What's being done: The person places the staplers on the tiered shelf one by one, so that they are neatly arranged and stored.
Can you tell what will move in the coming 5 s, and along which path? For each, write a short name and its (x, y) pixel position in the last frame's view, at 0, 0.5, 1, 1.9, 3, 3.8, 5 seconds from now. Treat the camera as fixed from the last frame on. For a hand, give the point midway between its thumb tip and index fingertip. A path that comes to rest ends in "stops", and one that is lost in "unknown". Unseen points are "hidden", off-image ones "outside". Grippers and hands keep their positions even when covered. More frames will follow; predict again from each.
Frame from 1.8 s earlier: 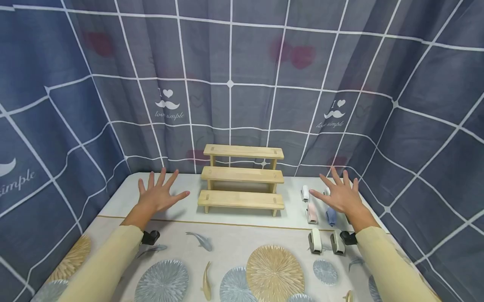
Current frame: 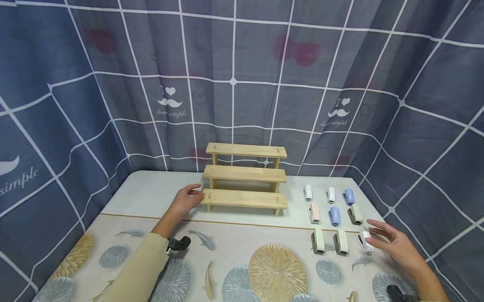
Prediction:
small white stapler: (366, 242) (366, 242) (366, 241) (365, 241) (349, 229) (325, 223) (284, 205)
right hand: (369, 232) (367, 242) (367, 244) (366, 246) (349, 232) (324, 226) (282, 208)

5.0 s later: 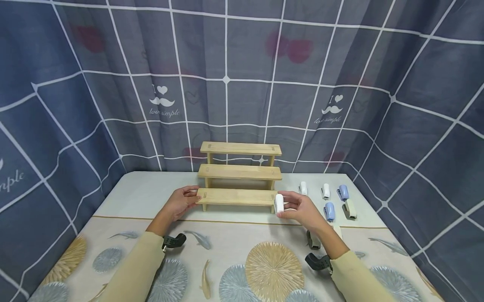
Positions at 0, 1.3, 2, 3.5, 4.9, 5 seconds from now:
small white stapler: (279, 203) (234, 163) (224, 143) (218, 141) stops
right hand: (277, 205) (230, 165) (220, 144) (215, 143) (243, 164) (249, 169)

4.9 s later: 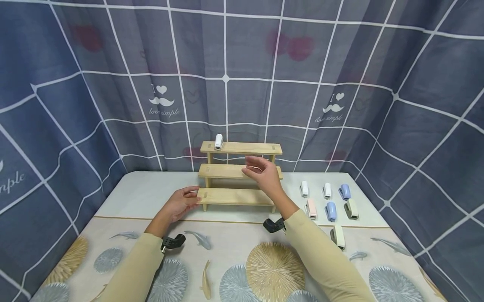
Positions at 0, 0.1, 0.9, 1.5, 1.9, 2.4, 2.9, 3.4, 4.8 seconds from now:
right hand: (242, 164) (249, 169) (285, 193) (310, 210) (327, 218) (337, 225) (339, 232) (339, 237) (339, 238)

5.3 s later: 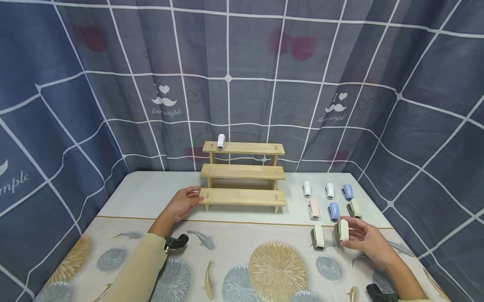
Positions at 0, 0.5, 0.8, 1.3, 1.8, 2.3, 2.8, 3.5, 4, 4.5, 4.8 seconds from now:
pale green stapler: (342, 231) (337, 226) (331, 224) (318, 220) (303, 215) (290, 209) (279, 200) (262, 182) (252, 167) (245, 154) (243, 145)
right hand: (342, 233) (337, 228) (331, 226) (317, 221) (302, 216) (288, 209) (277, 201) (259, 182) (250, 168) (242, 154) (240, 145)

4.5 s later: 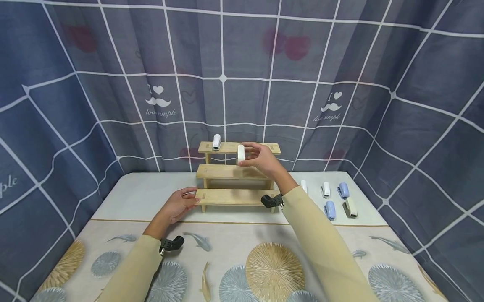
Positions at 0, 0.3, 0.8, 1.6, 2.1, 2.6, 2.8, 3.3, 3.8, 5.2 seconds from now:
pale green stapler: (241, 154) (239, 146) stops
right hand: (237, 154) (236, 145) (236, 140) (236, 141) (237, 141) (238, 141) (239, 141) (245, 145) (253, 153) (300, 199)

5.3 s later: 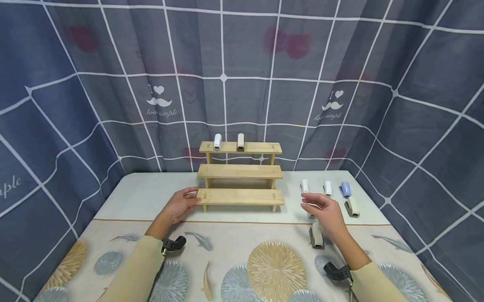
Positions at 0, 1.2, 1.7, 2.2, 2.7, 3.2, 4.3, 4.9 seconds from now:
pale green stapler: (316, 236) (316, 236) (316, 235) (316, 235) (316, 234) (314, 230) (299, 221) (289, 211)
right hand: (302, 201) (313, 231) (314, 235) (315, 237) (314, 237) (314, 232) (297, 222) (287, 212)

